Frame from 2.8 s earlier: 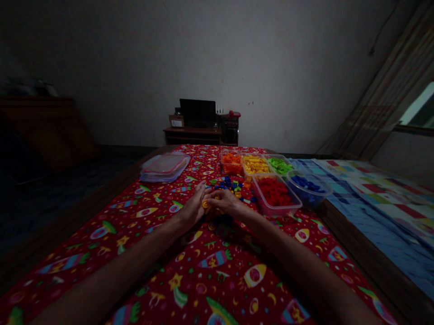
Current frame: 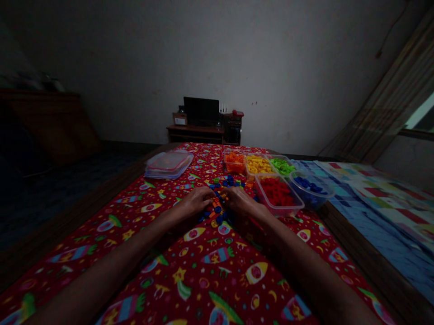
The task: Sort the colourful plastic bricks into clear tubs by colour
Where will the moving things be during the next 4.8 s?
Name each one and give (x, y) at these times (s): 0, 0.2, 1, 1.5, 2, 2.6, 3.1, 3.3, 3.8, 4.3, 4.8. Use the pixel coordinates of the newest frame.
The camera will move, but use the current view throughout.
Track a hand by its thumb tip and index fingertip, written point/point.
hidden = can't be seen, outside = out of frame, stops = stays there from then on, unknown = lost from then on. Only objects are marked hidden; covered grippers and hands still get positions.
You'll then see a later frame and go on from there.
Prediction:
handful of orange bricks: hidden hidden hidden (220, 193) (234, 166) (241, 153) hidden hidden hidden hidden hidden
small orange brick: hidden hidden hidden hidden hidden hidden hidden hidden hidden (234, 190) (236, 146)
left hand: (213, 201)/(216, 201) (215, 201)/(219, 198) (212, 203)/(212, 198) (225, 192)/(216, 199) (201, 175)/(202, 185) (195, 180)/(196, 188) (195, 185)/(194, 193) (195, 186)/(195, 193) stops
right hand: (226, 202)/(220, 195) (228, 199)/(222, 194) (219, 207)/(220, 207) (220, 198)/(217, 198) (232, 167)/(232, 169) (244, 156)/(243, 160) (223, 186)/(222, 191) (222, 195)/(220, 193) (237, 180)/(239, 187) (235, 193)/(235, 193) (237, 148)/(237, 147)

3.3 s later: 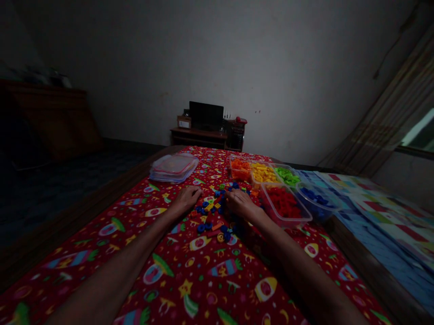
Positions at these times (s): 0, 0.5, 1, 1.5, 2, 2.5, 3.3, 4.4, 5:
small orange brick: hidden hidden (241, 197) (245, 153) hidden hidden hidden hidden hidden
left hand: (202, 191)/(201, 199) (204, 193)/(204, 199) (204, 194)/(203, 199) (203, 194)/(202, 199) (203, 193)/(203, 199) (203, 194)/(202, 199) (203, 194)/(203, 198) (205, 193)/(208, 194) (219, 198)/(222, 196)
right hand: (229, 203)/(226, 200) (245, 188)/(246, 194) (242, 201)/(242, 200) (246, 155)/(246, 155) (253, 184)/(251, 184) unknown

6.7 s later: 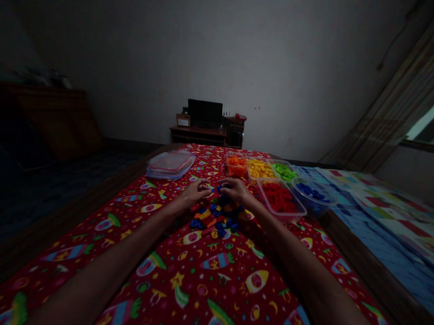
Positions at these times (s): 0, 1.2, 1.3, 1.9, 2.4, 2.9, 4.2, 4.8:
handful of blue bricks: (220, 189) (311, 185) hidden hidden hidden hidden hidden hidden
handful of blue bricks: hidden hidden hidden hidden (222, 195) (227, 190) (299, 171) hidden
left hand: (213, 192)/(209, 185) (214, 199)/(215, 200) (213, 201)/(215, 202) (213, 207)/(215, 208) (216, 198)/(214, 194) (199, 211)/(198, 211) (217, 198)/(217, 200) (228, 228)/(236, 227)
right hand: (221, 190)/(216, 185) (314, 172)/(314, 170) unknown

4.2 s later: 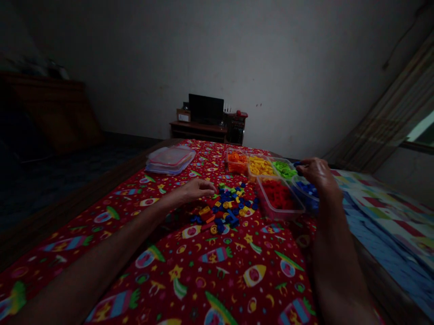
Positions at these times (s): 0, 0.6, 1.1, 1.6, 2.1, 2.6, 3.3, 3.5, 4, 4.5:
handful of blue bricks: hidden hidden hidden (226, 190) (235, 185) (229, 186) (306, 170) hidden hidden hidden
left hand: (216, 194)/(216, 195) (227, 224)/(234, 223) (223, 208)/(225, 204) unknown
right hand: (296, 167)/(295, 166) (256, 184)/(253, 187) (246, 192)/(241, 191) (225, 197)/(221, 195) (235, 189)/(233, 188) (231, 191)/(224, 187) (307, 173)/(307, 170) (312, 175)/(313, 172) (276, 161)/(270, 163) (232, 189)/(232, 183)

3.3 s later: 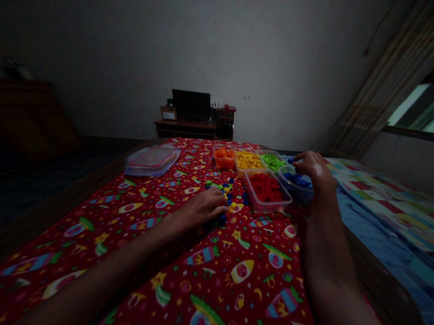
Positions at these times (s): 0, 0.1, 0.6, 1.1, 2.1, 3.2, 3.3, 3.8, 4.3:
left hand: (229, 210)/(228, 210) (237, 232)/(237, 225) (215, 213)/(218, 211) (205, 232)/(199, 198) (211, 196)/(212, 194) (196, 195)/(200, 194) (195, 194)/(199, 194) (193, 190)/(194, 184) (200, 191)/(201, 178)
right hand: (292, 163)/(292, 160) (298, 165)/(298, 162) (259, 154)/(255, 157) (219, 186)/(220, 180) (210, 205)/(208, 197) (207, 201)/(205, 201) (207, 200)/(206, 202) (207, 203)/(207, 205) (206, 183)/(203, 185)

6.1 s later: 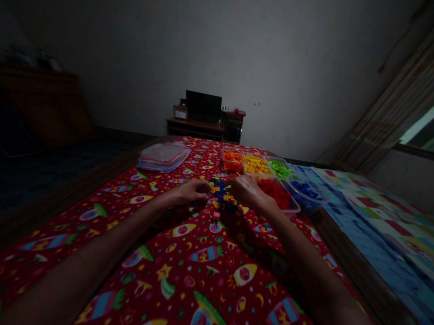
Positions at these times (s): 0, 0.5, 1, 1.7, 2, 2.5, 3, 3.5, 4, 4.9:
handful of blue bricks: hidden hidden hidden (214, 189) (218, 186) (215, 185) (218, 185) (301, 169) hidden hidden
left hand: (209, 198)/(210, 194) (213, 190)/(212, 186) (198, 197)/(202, 198) (215, 193)/(210, 202) (201, 200)/(203, 201) (211, 192)/(214, 184) (216, 193)/(222, 181) (202, 183)/(205, 184) (201, 190)/(206, 183) (221, 186)/(221, 185)
right hand: (231, 189)/(228, 191) (214, 194)/(213, 189) (221, 194)/(219, 193) (213, 196)/(211, 191) (217, 189)/(215, 187) (214, 189)/(214, 184) (216, 189)/(217, 185) (303, 169)/(302, 165) (273, 160)/(269, 162) (235, 183)/(232, 184)

